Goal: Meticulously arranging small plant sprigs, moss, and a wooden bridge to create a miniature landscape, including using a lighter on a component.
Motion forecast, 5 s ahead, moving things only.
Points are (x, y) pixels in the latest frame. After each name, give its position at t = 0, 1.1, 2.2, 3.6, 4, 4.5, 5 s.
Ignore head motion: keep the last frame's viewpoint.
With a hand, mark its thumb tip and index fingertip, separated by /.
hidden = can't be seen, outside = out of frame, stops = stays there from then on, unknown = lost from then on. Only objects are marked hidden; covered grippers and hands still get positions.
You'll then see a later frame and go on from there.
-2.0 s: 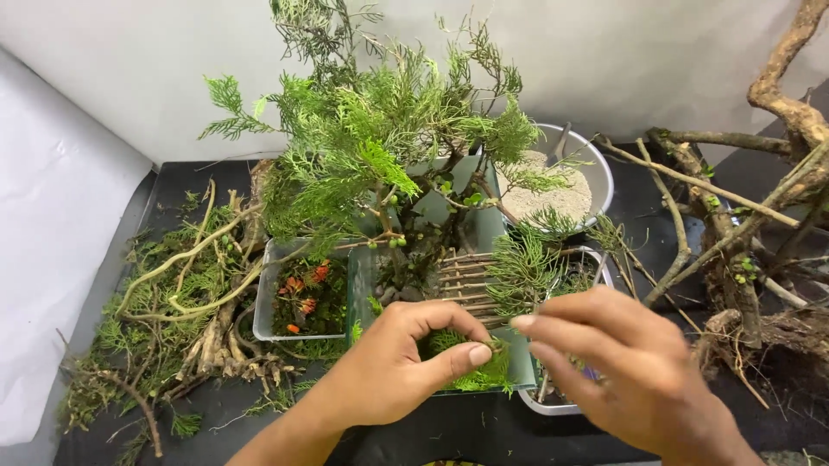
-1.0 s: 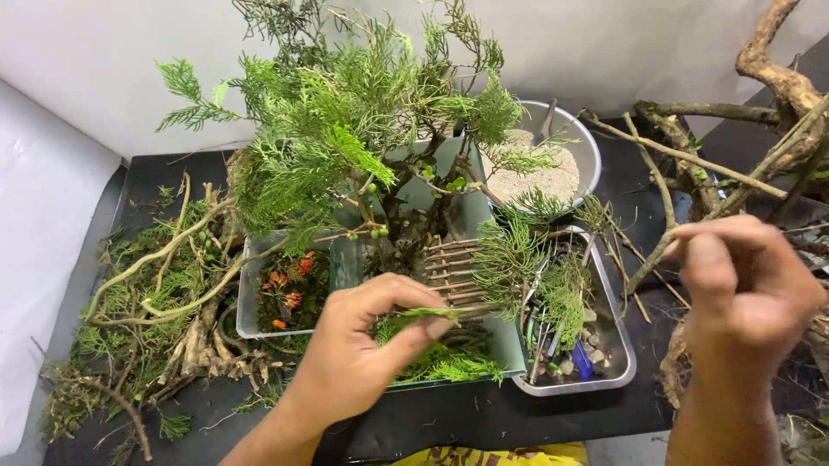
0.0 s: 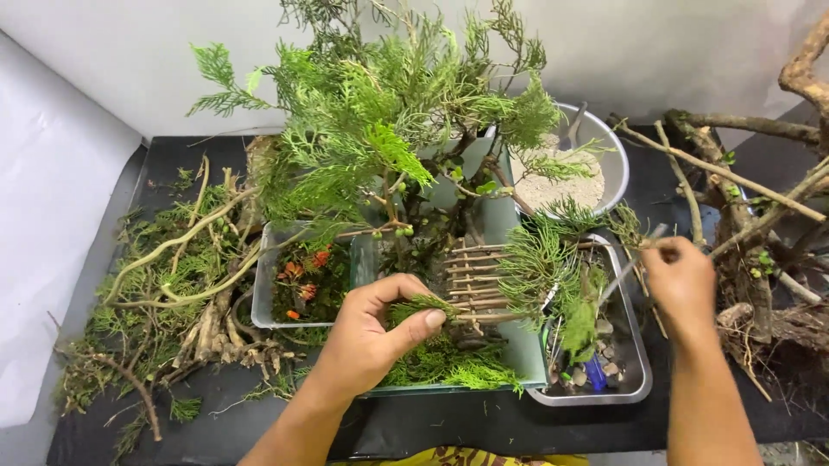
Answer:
small green cypress sprig: (417, 308) (472, 348) (408, 325) (403, 340) stops
translucent hot glue stick: (622, 276) (503, 328) (428, 329) (426, 340) stops
blue lighter: (595, 373) (595, 373) (615, 361) (503, 244) (511, 238) stops
left hand: (440, 312)/(430, 317) (502, 367)/(511, 360) (420, 341)/(428, 337) (416, 356)/(421, 354) stops
right hand: (646, 250)/(645, 250) (606, 262)/(590, 247) (607, 373)/(618, 354) (494, 204)/(500, 264) (508, 198)/(498, 259) stops

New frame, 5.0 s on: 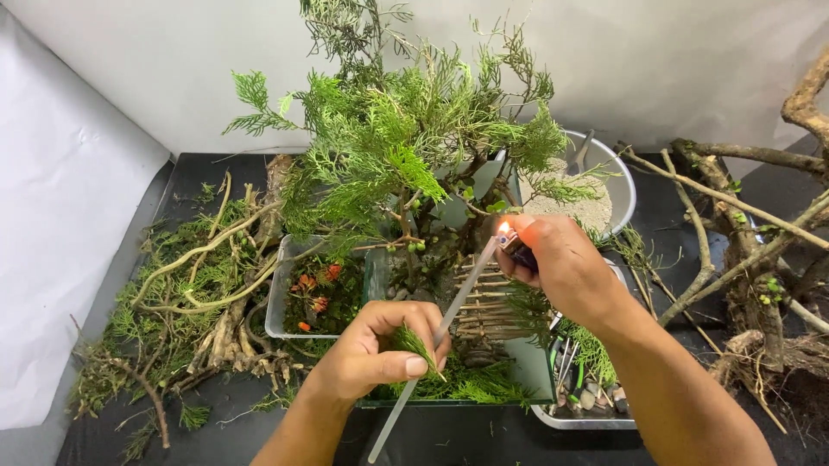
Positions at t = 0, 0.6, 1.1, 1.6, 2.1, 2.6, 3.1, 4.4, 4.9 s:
blue lighter: (518, 251) (519, 251) (518, 251) (517, 250) (520, 249) (520, 250) (518, 250) hidden (512, 269)
right hand: (519, 214)/(507, 274) (522, 216)/(506, 272) (519, 215)/(506, 272) (517, 210)/(506, 272) (517, 213)/(504, 268) (518, 211)/(505, 271) (516, 209)/(507, 271) (509, 232)/(491, 265) (462, 280)/(462, 287)

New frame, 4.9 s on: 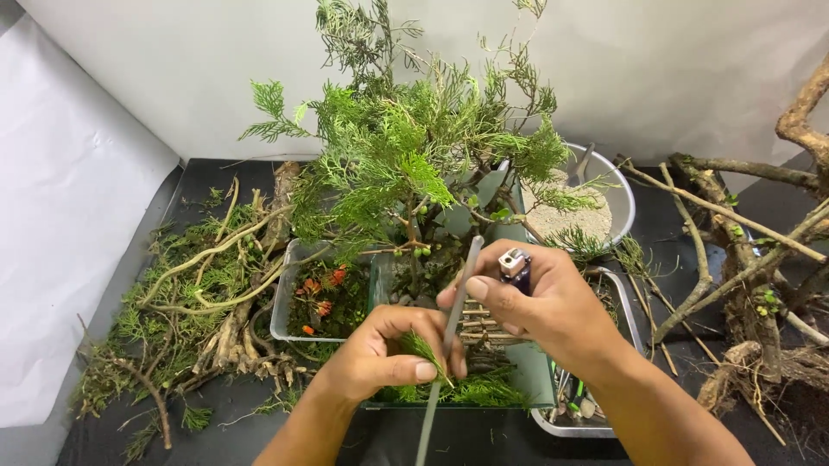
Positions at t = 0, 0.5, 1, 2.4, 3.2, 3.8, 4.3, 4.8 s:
small green cypress sprig: (420, 349) (420, 304) (429, 299) (433, 303) (436, 309) (433, 308) (430, 314) (433, 329)
translucent hot glue stick: (447, 349) (523, 321) (501, 318) (491, 304) (484, 302) (476, 307) (481, 319) (522, 363)
blue lighter: (517, 271) (573, 319) (551, 327) (555, 318) (547, 316) (543, 321) (547, 328) (570, 316)
left hand: (434, 368)/(443, 368) (433, 304)/(429, 298) (445, 305)/(442, 305) (446, 309)/(440, 311) (455, 314)/(444, 325) (453, 313)/(432, 325) (454, 315)/(438, 327) (467, 327)/(453, 330)
right hand: (467, 282)/(467, 289) (521, 330)/(513, 318) (505, 331)/(509, 317) (511, 323)/(518, 309) (507, 324)/(513, 308) (510, 326)/(506, 316) (509, 337)/(509, 329) (527, 327)/(522, 323)

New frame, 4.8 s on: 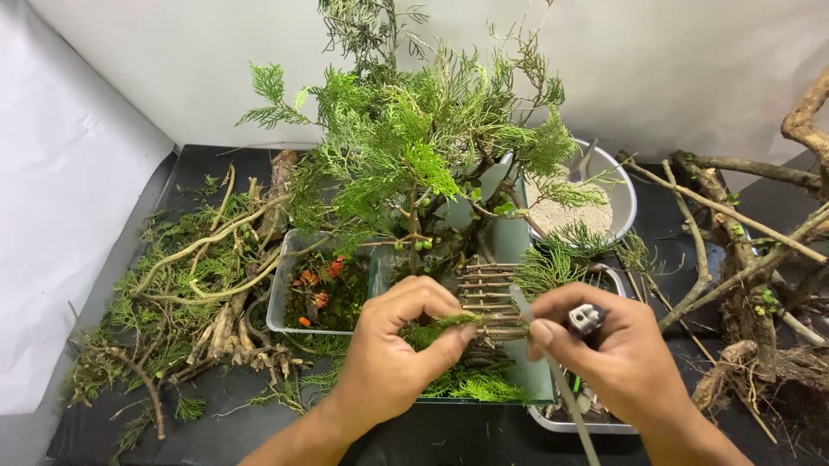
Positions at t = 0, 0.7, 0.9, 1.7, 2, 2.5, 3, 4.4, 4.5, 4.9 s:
small green cypress sprig: (438, 328) (411, 292) (413, 292) (426, 298) (463, 306) (500, 287) (528, 248) (495, 151) stops
translucent hot glue stick: (560, 379) (636, 322) (599, 336) (582, 286) stops
blue lighter: (587, 320) (698, 285) (651, 286) (606, 389) stops
left hand: (473, 326)/(459, 329) (429, 294)/(419, 301) (428, 295)/(415, 301) (446, 303)/(444, 283) (465, 318)/(450, 310) (498, 333)/(496, 304) (528, 327)/(524, 279) (461, 269)/(432, 207) stops
right hand: (533, 327)/(527, 322) (668, 267)/(666, 270) (624, 278)/(633, 294) (625, 323)/(653, 320) (511, 345)/(500, 322) (497, 322)/(493, 294) (518, 267)/(515, 254) (481, 158)/(485, 146) stops

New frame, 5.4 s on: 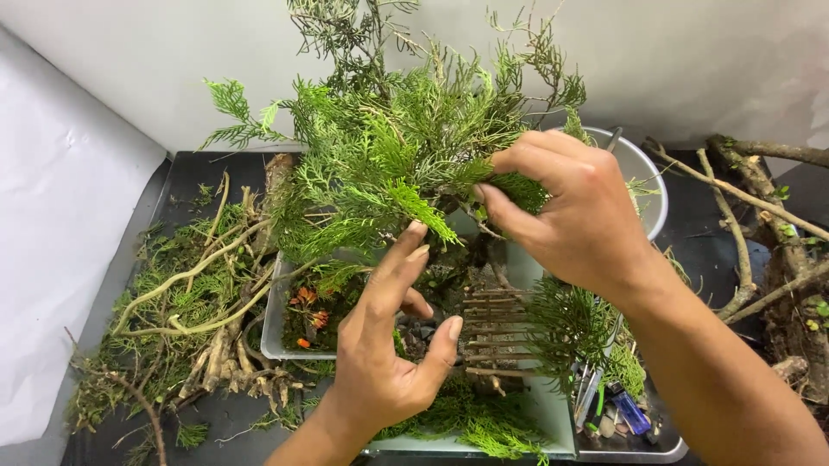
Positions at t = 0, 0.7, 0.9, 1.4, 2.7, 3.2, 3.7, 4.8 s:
right hand: (478, 188)/(486, 172) (484, 190)/(492, 174) (484, 191)/(493, 173) (476, 187)/(484, 175) (473, 207)/(473, 168) (474, 194)/(479, 169) (476, 183)/(481, 165) (471, 178)/(474, 165)

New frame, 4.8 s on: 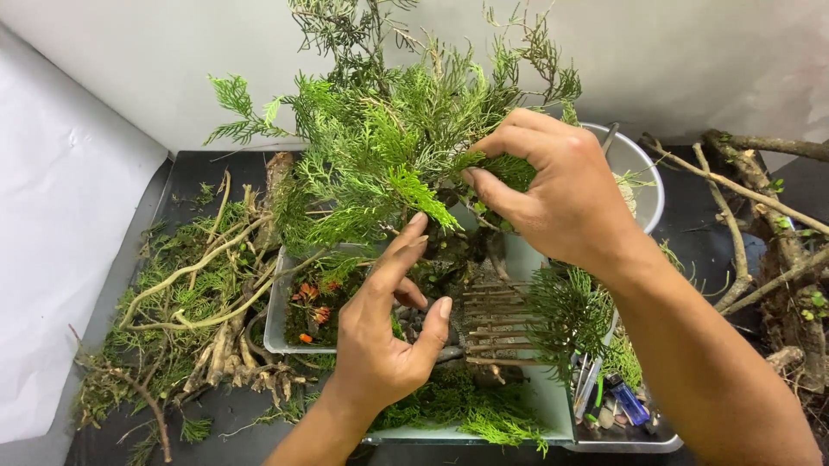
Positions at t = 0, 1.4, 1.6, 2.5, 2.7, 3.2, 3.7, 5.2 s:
left hand: (445, 303)/(422, 245) (417, 174)/(373, 127) (402, 176)/(365, 130) (425, 186)/(440, 168) (426, 193)/(429, 190) (374, 175)/(436, 125) (398, 164)/(402, 104) (412, 163)/(376, 110)
right hand: (469, 170)/(471, 158) (464, 172)/(474, 158) (464, 172)/(477, 159) (467, 173)/(472, 157) (468, 173)/(471, 159) (468, 175)/(471, 159) (467, 176)/(470, 159) (474, 180)/(469, 135)

